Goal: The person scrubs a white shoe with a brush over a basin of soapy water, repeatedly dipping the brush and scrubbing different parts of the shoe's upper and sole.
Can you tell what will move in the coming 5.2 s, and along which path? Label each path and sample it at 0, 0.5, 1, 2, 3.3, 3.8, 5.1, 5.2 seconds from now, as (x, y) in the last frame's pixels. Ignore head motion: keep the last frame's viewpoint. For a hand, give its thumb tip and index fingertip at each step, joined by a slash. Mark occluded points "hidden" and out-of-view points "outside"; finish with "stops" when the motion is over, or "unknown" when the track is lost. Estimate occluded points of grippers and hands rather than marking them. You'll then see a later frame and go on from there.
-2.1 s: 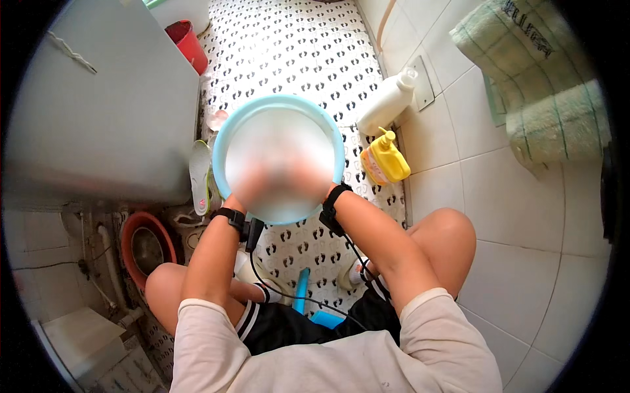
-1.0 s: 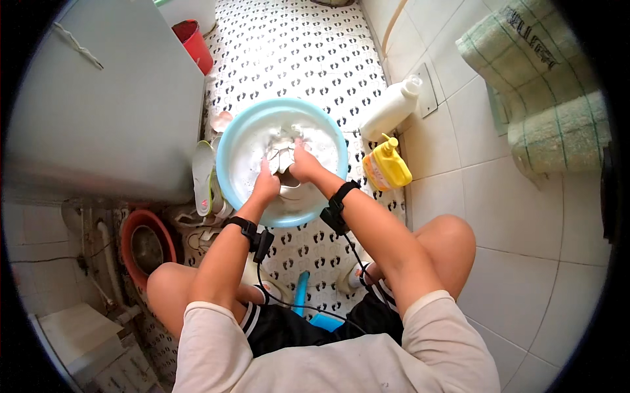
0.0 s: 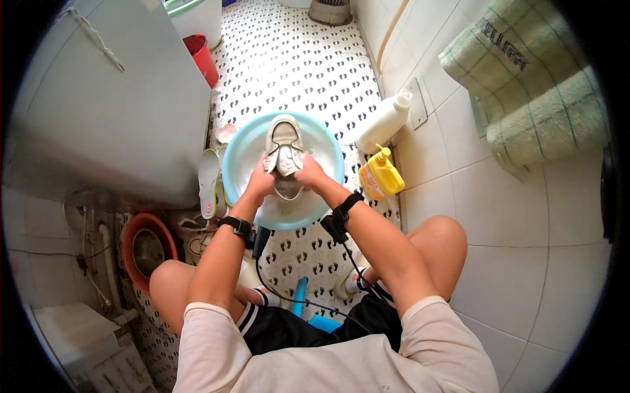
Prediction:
white shoe: (285, 157) (283, 141) (275, 126) (276, 117) (287, 123) (289, 123) (308, 136) (311, 137)
left hand: (279, 167)/(275, 149) (276, 158)/(260, 124) (269, 146)/(245, 112) (268, 136)/(243, 101) (272, 140)/(254, 100) (276, 142)/(262, 102) (300, 145)/(299, 128) (304, 146)/(302, 130)
right hand: (291, 168)/(297, 152) (287, 158)/(295, 133) (282, 142)/(290, 112) (285, 137)/(292, 99) (295, 139)/(304, 107) (289, 139)/(299, 118) (325, 177)/(331, 174) (328, 181)/(337, 178)

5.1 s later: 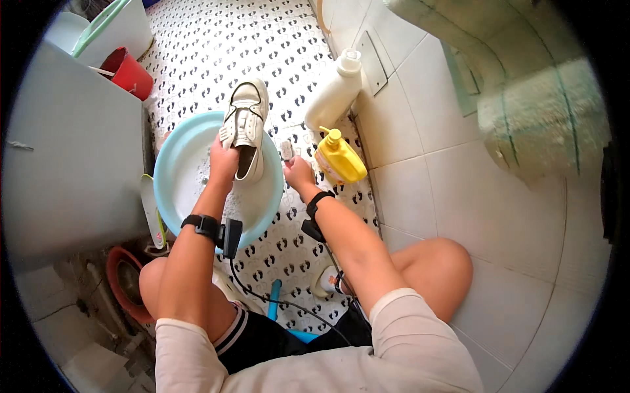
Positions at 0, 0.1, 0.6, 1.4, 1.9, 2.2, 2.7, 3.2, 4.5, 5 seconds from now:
white shoe: (245, 129) (249, 129) (244, 134) (199, 172) (200, 174) (198, 176) (208, 174) (206, 176) (239, 153) (266, 139)
blue scrub brush: (287, 153) (290, 154) (301, 150) (237, 152) (237, 160) (234, 167) (241, 163) (243, 159) (279, 139) (316, 133)
left hand: (237, 142)/(234, 122) (241, 142)/(237, 123) (233, 146)/(230, 132) (187, 181)/(184, 163) (187, 187)/(183, 167) (185, 188)/(181, 169) (195, 187)/(192, 166) (194, 188)/(190, 168) (224, 164)/(225, 145) (249, 148)/(247, 126)
right hand: (283, 165)/(291, 160) (288, 168)/(299, 162) (292, 165)/(298, 166) (243, 157)/(245, 156) (241, 172)/(241, 162) (241, 173)/(242, 164) (246, 166)/(247, 157) (246, 164)/(252, 166) (294, 146)/(293, 146) (329, 140)/(335, 120)

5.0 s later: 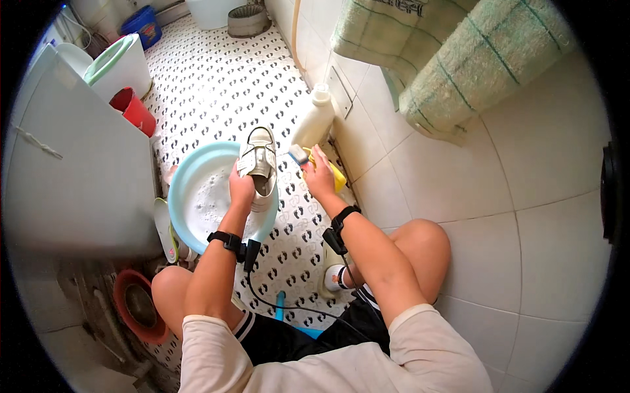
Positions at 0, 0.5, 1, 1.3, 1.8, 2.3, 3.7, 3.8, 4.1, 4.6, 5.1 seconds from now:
white shoe: (259, 165) (258, 166) (259, 166) (258, 167) (250, 171) (218, 177) (212, 205) (212, 205) (214, 206) (214, 206) (220, 203)
blue scrub brush: (299, 156) (303, 156) (305, 157) (304, 157) (294, 158) (234, 151) (205, 183) (202, 192) (213, 175) (216, 180) (228, 161)
left hand: (245, 173)/(242, 155) (246, 173)/(245, 156) (248, 175)/(245, 157) (247, 175)/(245, 158) (237, 178)/(238, 165) (200, 170)/(209, 164) (194, 193)/(205, 185) (195, 193)/(205, 185) stops
right hand: (310, 161)/(314, 144) (315, 159)/(315, 145) (316, 159)/(315, 147) (316, 159)/(316, 146) (303, 163)/(307, 161) (247, 163)/(245, 149) (217, 190)/(213, 172) (215, 199)/(210, 180) (220, 190)/(216, 171) (226, 185)/(223, 169) (229, 178)/(231, 160)

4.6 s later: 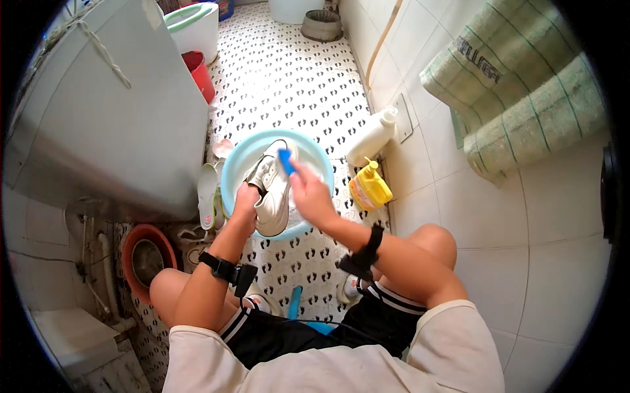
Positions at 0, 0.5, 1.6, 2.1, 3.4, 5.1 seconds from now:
blue scrub brush: (286, 162) (302, 149) (293, 161) (295, 154) (283, 179) (315, 142)
left hand: (261, 171)/(269, 165) (260, 172)/(269, 167) (269, 179)/(274, 167) (271, 182)/(274, 160) (261, 172)/(263, 162) (273, 176)/(278, 168)
right hand: (297, 169)/(295, 155) (301, 164)/(303, 149) (303, 166)/(302, 147) (300, 167)/(298, 149) (294, 187)/(291, 169) (317, 152)/(319, 137)

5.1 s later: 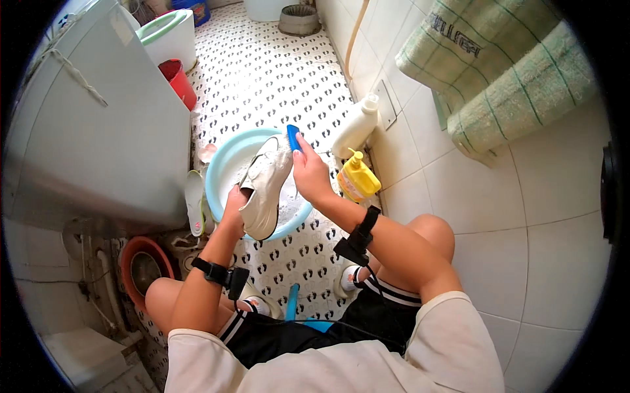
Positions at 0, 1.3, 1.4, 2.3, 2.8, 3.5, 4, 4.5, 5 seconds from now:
blue scrub brush: (293, 139) (295, 138) (284, 154) (266, 166) (274, 161) (285, 144) (275, 163) (289, 145) (296, 140)
left hand: (256, 177)/(261, 168) (254, 187)/(254, 164) (248, 186)/(245, 163) (249, 182)/(249, 166) (252, 182)/(251, 166) (249, 184)/(252, 164) (246, 176)/(245, 160) (246, 176)/(250, 169) (250, 179)/(253, 169)
right hand: (296, 149)/(298, 132) (298, 151)/(299, 134) (291, 166)/(288, 148) (277, 180)/(272, 159) (281, 173)/(276, 152) (291, 157)/(289, 137) (281, 174)/(280, 155) (289, 158)/(295, 140) (299, 149)/(303, 133)

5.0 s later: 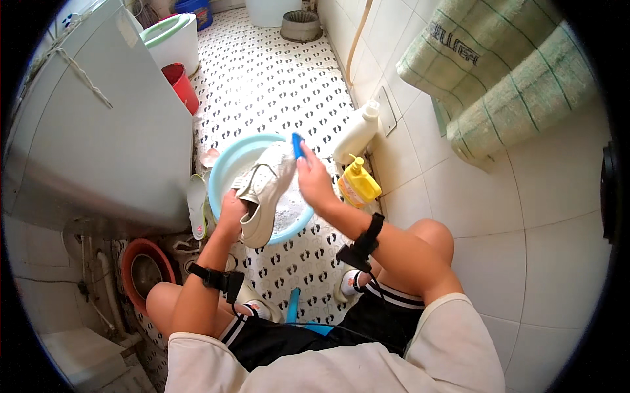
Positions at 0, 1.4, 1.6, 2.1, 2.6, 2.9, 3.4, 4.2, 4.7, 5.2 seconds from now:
white shoe: (265, 192) (249, 187) (244, 186) (251, 186) (238, 184) (240, 184) (252, 188) (249, 186) (252, 186) (259, 184)
blue scrub brush: (297, 146) (269, 175) (265, 190) (273, 179) (262, 197) (260, 198) (265, 173) (262, 174) (269, 168) (287, 148)
left hand: (252, 183)/(255, 174) (243, 181)/(251, 174) (242, 181)/(246, 172) (248, 186)/(244, 172) (233, 186)/(237, 171) (233, 187)/(238, 173) (244, 193)/(240, 171) (241, 189)/(243, 169) (248, 184)/(250, 171) (254, 179)/(258, 169)
right hand: (301, 155)/(304, 139) (272, 189)/(274, 168) (272, 202)/(271, 179) (277, 189)/(278, 173) (267, 207)/(266, 187) (267, 205)/(266, 184) (270, 186)/(271, 164) (267, 188)/(268, 165) (274, 181)/(275, 158) (286, 162)/(291, 144)

